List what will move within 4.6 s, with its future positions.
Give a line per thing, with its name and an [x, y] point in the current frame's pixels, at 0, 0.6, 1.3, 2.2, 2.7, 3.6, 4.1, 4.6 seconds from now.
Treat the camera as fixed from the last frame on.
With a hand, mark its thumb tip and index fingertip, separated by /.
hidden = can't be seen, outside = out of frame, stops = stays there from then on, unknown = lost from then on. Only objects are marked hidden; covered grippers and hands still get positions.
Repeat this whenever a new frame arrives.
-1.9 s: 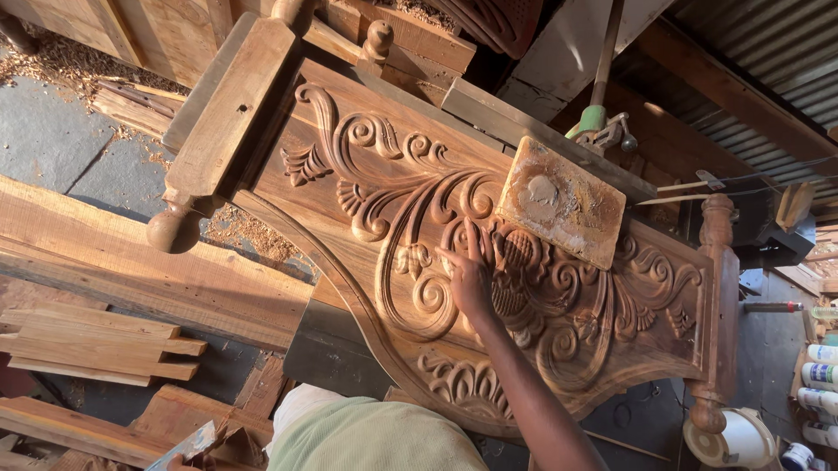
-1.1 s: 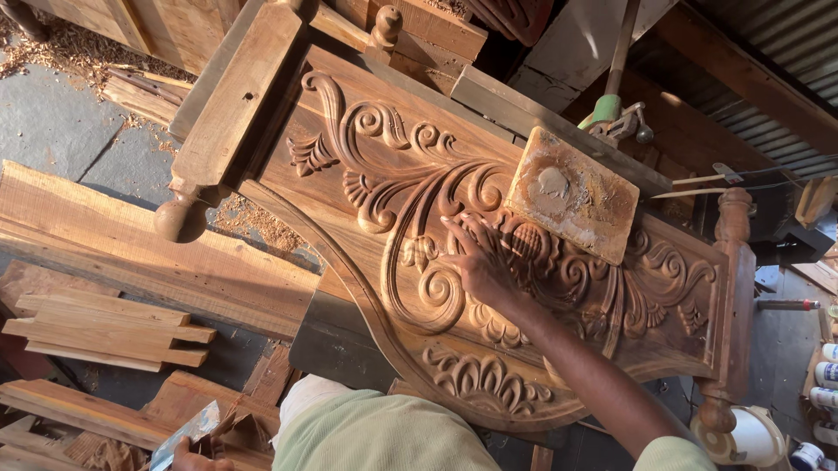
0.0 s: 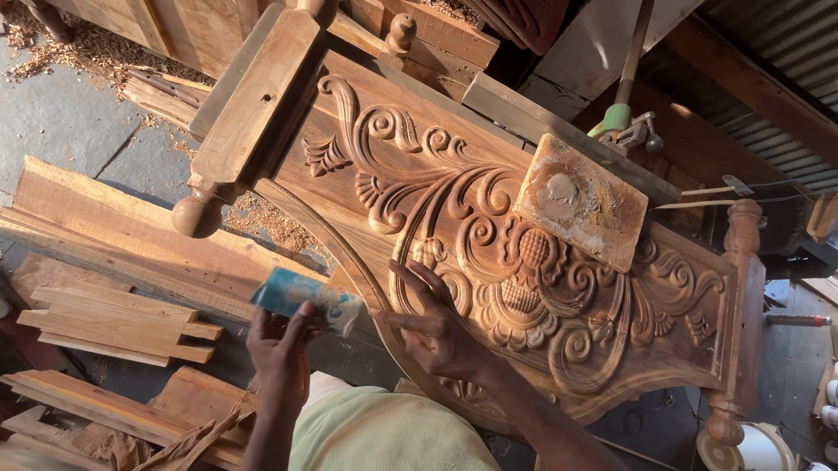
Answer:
blue metal putty scraper: [306, 301] [340, 305] [270, 317] [257, 337] [240, 363] [229, 374] [233, 399] [243, 396]
left hand: [304, 309]/[295, 303] [331, 310]/[327, 303] [263, 321]/[259, 315] [249, 344]/[244, 339] [234, 371]/[227, 367] [223, 381]/[218, 374] [228, 406]/[225, 402] [239, 402]/[234, 401]
right hand: [416, 335]/[377, 318] [417, 341]/[395, 338] [458, 263]/[436, 252] [470, 270]/[443, 254] [463, 276]/[438, 251] [436, 275]/[425, 245] [429, 278]/[442, 235] [462, 266]/[447, 235]

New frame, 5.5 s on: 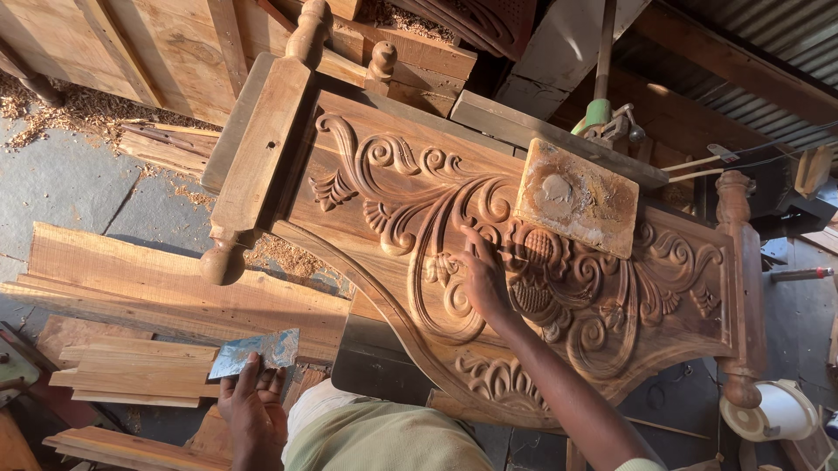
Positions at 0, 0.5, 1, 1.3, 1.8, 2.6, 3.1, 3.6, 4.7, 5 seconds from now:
blue metal putty scraper: [254, 353] [277, 332] [272, 379] [260, 401] [260, 403] [264, 402] [263, 403] [265, 387] [266, 375] [261, 375]
left hand: [251, 359]/[246, 355] [274, 338]/[265, 335] [270, 386]/[262, 384] [257, 407]/[250, 411] [257, 410]/[251, 413] [262, 406]/[255, 408] [263, 407]/[255, 408] [263, 392]/[254, 391] [264, 378]/[253, 376] [260, 380]/[249, 379]
right hand: [475, 266]/[451, 251] [456, 293]/[449, 259] [459, 256]/[437, 257] [456, 247]/[439, 254] [466, 246]/[447, 251] [465, 264]/[446, 259] [473, 256]/[463, 227] [424, 295]/[445, 246] [479, 273]/[457, 260] [488, 262]/[467, 254]

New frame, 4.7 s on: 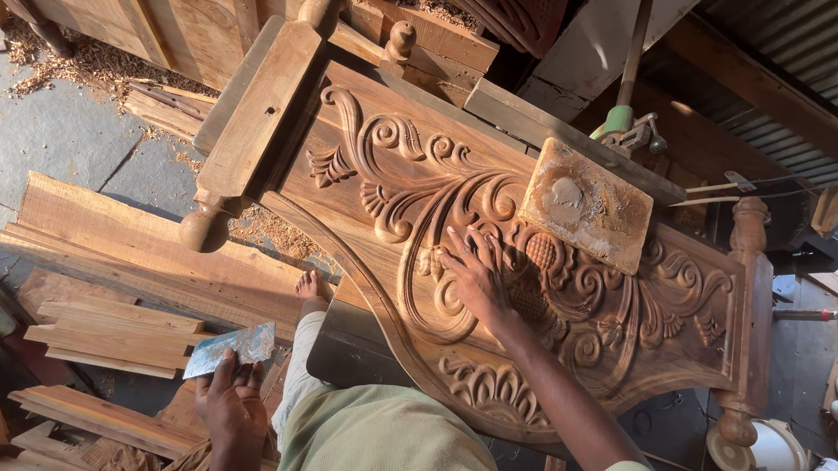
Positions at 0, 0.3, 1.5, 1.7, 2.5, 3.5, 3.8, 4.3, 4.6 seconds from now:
blue metal putty scraper: [230, 349] [225, 350] [236, 348] [233, 345] [216, 363] [216, 361] [221, 356] stops
left hand: [227, 353]/[217, 349] [222, 354]/[213, 352] [234, 351]/[224, 348] [232, 350]/[222, 349] [212, 369]/[205, 369] [211, 368]/[203, 371] [216, 359]/[208, 358] stops
right hand: [464, 270]/[443, 255] [476, 261]/[455, 250] [456, 281]/[443, 251] [453, 289]/[437, 264] [451, 262]/[424, 254] [433, 272]/[421, 251] [428, 279]/[413, 266] [428, 274]/[408, 254] [447, 263]/[409, 244]

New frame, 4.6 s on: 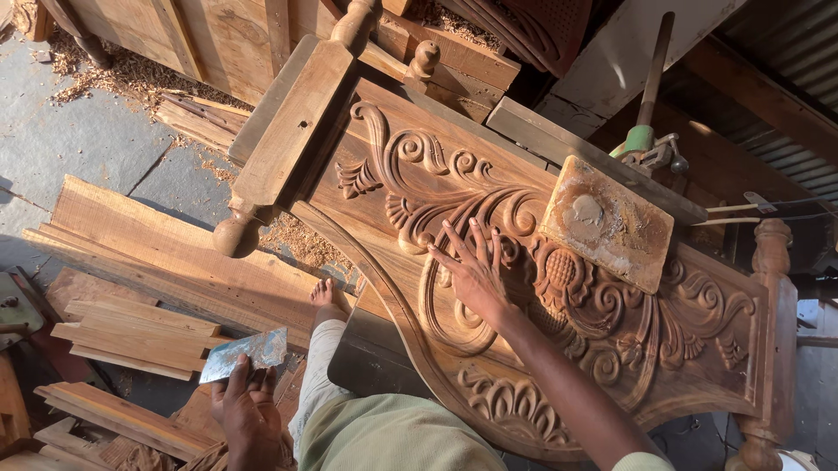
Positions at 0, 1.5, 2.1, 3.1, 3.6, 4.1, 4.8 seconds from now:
blue metal putty scraper: [244, 355] [242, 356] [259, 347] [247, 331] [278, 308] [271, 311] [332, 292]
left hand: [242, 358]/[234, 357] [239, 360]/[231, 361] [257, 350]/[247, 346] [243, 334]/[234, 330] [274, 312]/[268, 307] [267, 315]/[260, 310] [328, 302]/[325, 294]
right hand: [467, 271]/[430, 252] [479, 264]/[455, 258] [429, 285]/[441, 227] [435, 276]/[454, 228] [417, 288]/[430, 238] [425, 285]/[393, 240] [434, 328]/[446, 301]

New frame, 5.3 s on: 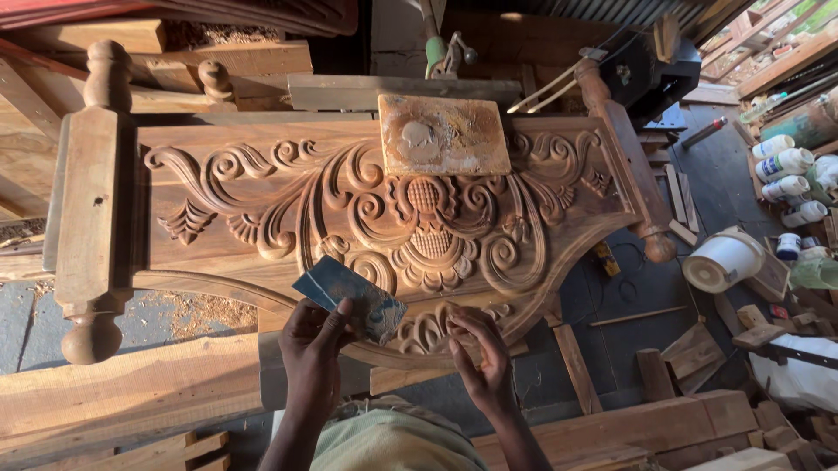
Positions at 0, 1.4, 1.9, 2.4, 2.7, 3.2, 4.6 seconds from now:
blue metal putty scraper: [348, 298] [514, 378] [662, 428] [696, 392] [666, 337] [671, 210] [596, 261]
rectangular putty mixing board: [443, 135] [443, 135] [412, 168] [411, 154] [411, 153] [490, 164] [614, 274]
left hand: [344, 304]/[342, 308] [507, 385]/[505, 387] [372, 205]/[328, 190] [362, 180]/[325, 195] [365, 168]/[340, 186] [425, 221]/[394, 215] [588, 340]/[546, 335]
right hand: [455, 341]/[457, 315] [511, 394]/[513, 378] [681, 416]/[678, 405] [687, 384]/[695, 373] [678, 351]/[690, 337] [691, 210]/[683, 207] [603, 269]/[593, 261]

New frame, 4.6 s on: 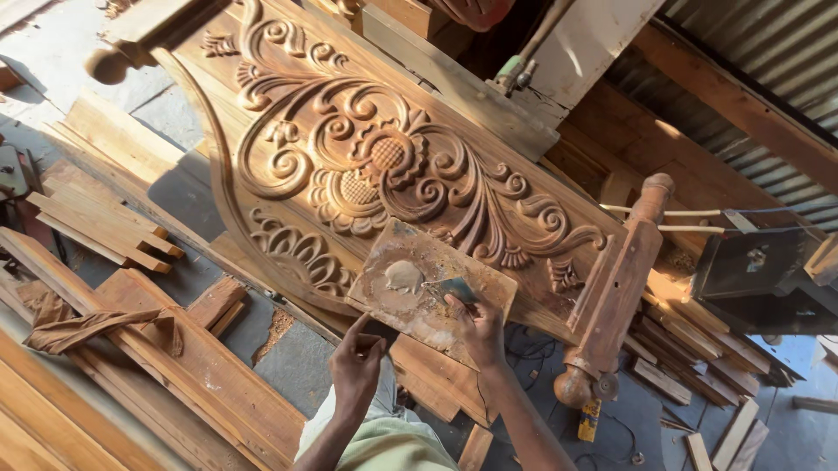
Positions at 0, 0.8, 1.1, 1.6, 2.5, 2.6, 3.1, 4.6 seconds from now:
blue metal putty scraper: [453, 290] [407, 295] [401, 297] [404, 311] [450, 301] [500, 344] [482, 390] [584, 297]
rectangular putty mixing board: [432, 290] [390, 268] [389, 264] [389, 265] [392, 267] [402, 275] [389, 265] [346, 157]
left hand: [386, 344]/[364, 312] [359, 321]/[339, 248] [357, 319]/[337, 246] [356, 319]/[338, 246] [359, 288]/[345, 233] [363, 252]/[356, 242] [343, 222]/[341, 230] [399, 237]/[391, 216]
right hand: [451, 301]/[452, 289] [408, 300]/[396, 276] [395, 299]/[386, 281] [398, 319]/[387, 294] [442, 309]/[442, 302] [492, 339]/[502, 333] [483, 387]/[485, 383] [575, 289]/[569, 294]

